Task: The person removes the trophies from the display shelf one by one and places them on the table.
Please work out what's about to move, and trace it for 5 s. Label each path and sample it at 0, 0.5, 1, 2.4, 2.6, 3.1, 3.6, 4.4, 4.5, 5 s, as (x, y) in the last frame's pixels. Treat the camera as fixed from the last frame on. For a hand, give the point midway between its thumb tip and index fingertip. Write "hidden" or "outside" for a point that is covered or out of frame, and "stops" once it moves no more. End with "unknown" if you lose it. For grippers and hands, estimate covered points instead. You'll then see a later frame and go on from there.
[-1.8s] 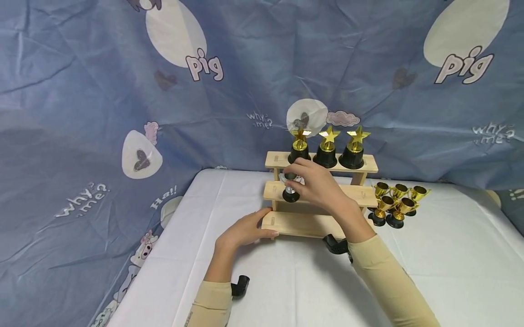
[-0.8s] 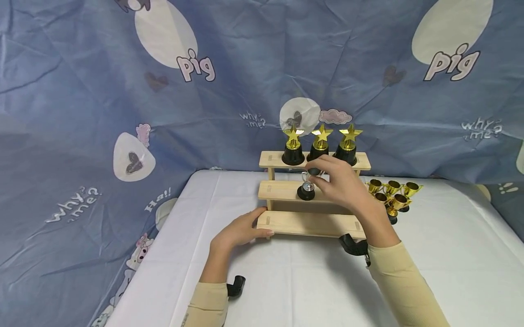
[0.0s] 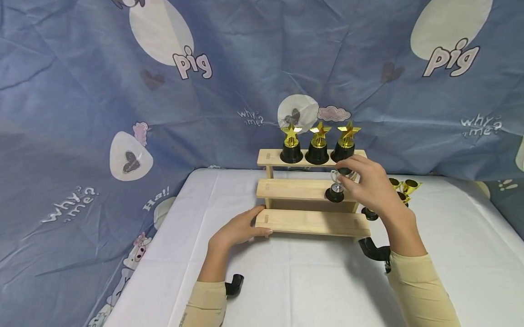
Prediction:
small silver cup trophy: (337, 186) (356, 186) (376, 186) (422, 182) (423, 183) (429, 187) (434, 190) (415, 205) stops
right hand: (331, 173) (349, 171) (366, 171) (419, 167) (422, 168) (428, 171) (433, 173) (408, 191) stops

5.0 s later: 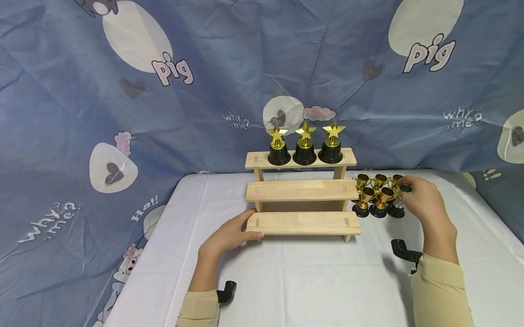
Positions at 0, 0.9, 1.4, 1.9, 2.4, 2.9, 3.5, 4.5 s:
small silver cup trophy: (399, 202) (397, 199) (396, 203) (383, 210) stops
right hand: (395, 187) (394, 188) (395, 187) (393, 179) (373, 176) (361, 169) (351, 153) (332, 129)

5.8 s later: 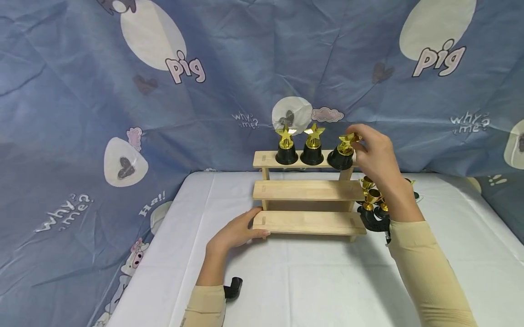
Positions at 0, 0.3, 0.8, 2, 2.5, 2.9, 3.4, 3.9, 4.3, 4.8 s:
gold star trophy with black base: (344, 151) (350, 154) (363, 160) (385, 193) (386, 201) (383, 209) (379, 218) (379, 221) stops
right hand: (345, 137) (351, 140) (366, 145) (384, 173) (382, 184) (381, 196) (376, 205) (375, 208) (372, 210) (370, 209)

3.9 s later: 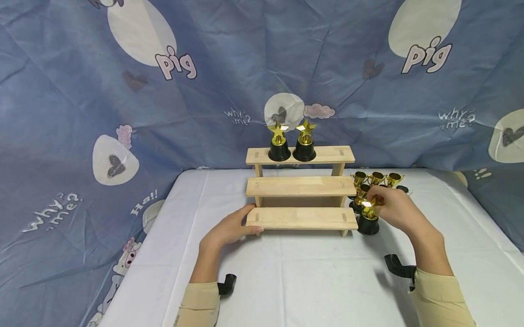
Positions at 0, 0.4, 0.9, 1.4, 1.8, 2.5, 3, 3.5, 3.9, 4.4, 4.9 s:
right hand: (366, 204) (363, 205) (361, 204) (353, 191) (341, 183) (329, 166) (320, 156) (314, 147) (309, 139) (304, 134) (299, 128)

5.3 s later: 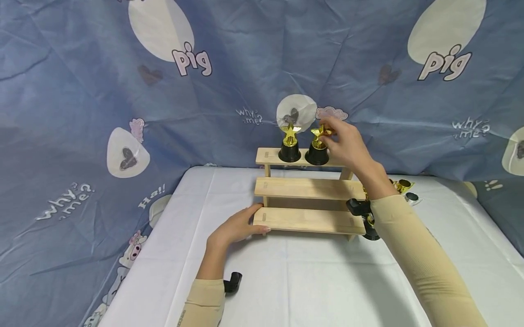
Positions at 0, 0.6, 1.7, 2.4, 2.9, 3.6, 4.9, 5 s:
gold star trophy with black base: (318, 146) (323, 149) (334, 156) (346, 160) (351, 166) (358, 173) (380, 182) (381, 182)
right hand: (313, 132) (317, 136) (330, 142) (344, 146) (348, 151) (357, 159) (380, 166) (381, 166)

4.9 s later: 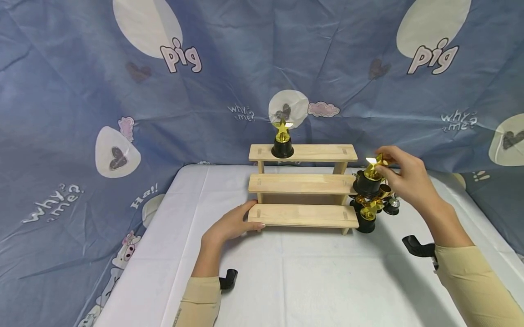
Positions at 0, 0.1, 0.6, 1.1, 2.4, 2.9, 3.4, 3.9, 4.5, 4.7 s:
gold star trophy with black base: (372, 176) (373, 176) (376, 179) (386, 183) (401, 188) (403, 195) (401, 201) (396, 206) (391, 212) (391, 212)
right hand: (371, 161) (372, 161) (375, 163) (384, 167) (401, 171) (405, 177) (401, 185) (393, 192) (388, 200) (388, 200)

